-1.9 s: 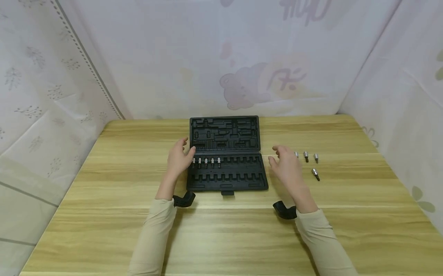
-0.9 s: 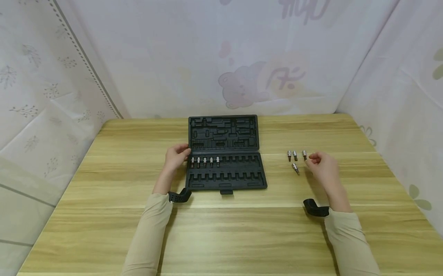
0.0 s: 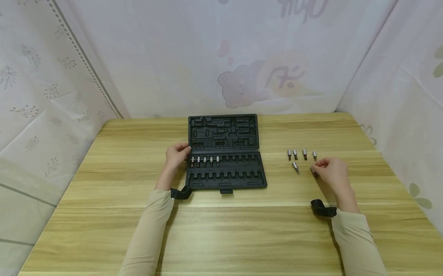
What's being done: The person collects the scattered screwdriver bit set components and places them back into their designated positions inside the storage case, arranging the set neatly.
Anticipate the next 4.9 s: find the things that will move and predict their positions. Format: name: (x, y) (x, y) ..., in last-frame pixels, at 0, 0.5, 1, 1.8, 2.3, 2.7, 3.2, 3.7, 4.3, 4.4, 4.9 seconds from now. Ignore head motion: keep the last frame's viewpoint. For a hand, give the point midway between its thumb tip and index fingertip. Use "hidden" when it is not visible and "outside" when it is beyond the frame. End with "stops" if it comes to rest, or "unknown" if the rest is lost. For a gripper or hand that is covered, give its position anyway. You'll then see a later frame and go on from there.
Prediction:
silver socket bit with dark tip: (314, 172) (313, 172) (311, 171) (293, 163) (281, 159) (270, 158) (249, 158) (231, 158) (223, 158) stops
right hand: (323, 168) (322, 170) (320, 167) (300, 158) (289, 154) (277, 152) (257, 153) (238, 154) (229, 155) stops

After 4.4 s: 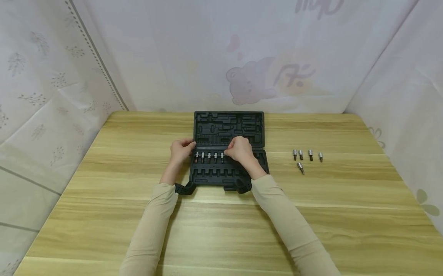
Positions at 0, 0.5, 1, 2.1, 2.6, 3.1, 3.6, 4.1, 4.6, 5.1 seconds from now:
right hand: (234, 153) (236, 153) (239, 153) (239, 153) (238, 154) (238, 154) (241, 151) (250, 149) (261, 149) (274, 152)

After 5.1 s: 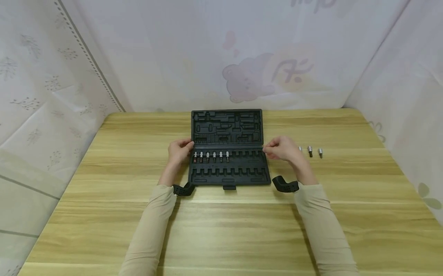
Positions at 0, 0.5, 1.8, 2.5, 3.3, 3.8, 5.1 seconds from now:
silver socket bit with shiny tip: hidden hidden (300, 165) (300, 165) (283, 161) (269, 158) (237, 157)
right hand: (273, 150) (287, 153) (310, 162) (309, 166) (292, 160) (277, 155) (244, 154)

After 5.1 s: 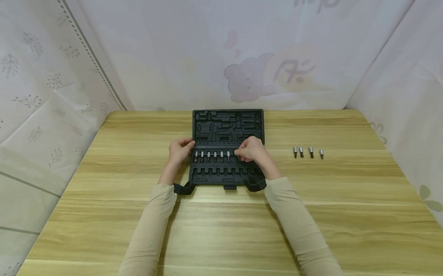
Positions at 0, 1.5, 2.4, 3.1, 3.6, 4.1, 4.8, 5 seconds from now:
right hand: (245, 154) (244, 154) (244, 154) (249, 152) (261, 147) (273, 145) (294, 144) (300, 144)

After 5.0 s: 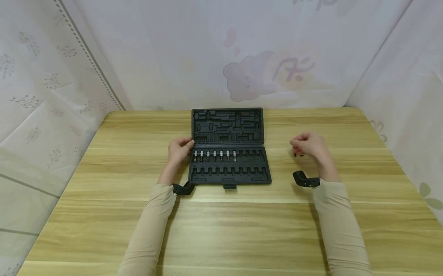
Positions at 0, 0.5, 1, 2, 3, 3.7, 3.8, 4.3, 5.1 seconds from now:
short silver socket bit: (321, 152) (321, 152) (321, 152) (320, 153) (310, 151) (291, 150) (288, 149) (269, 150) (248, 150)
right hand: (300, 143) (318, 143) (329, 145) (329, 149) (318, 147) (299, 145) (297, 144) (278, 145) (256, 145)

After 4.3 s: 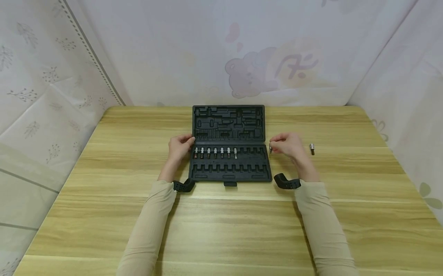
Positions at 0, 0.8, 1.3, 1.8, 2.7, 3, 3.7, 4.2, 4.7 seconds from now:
short silver socket bit: (271, 148) (249, 148) (243, 150) stops
right hand: (279, 143) (257, 143) (250, 145) (250, 149) (253, 150) (257, 145) (269, 142) (278, 141) (285, 142)

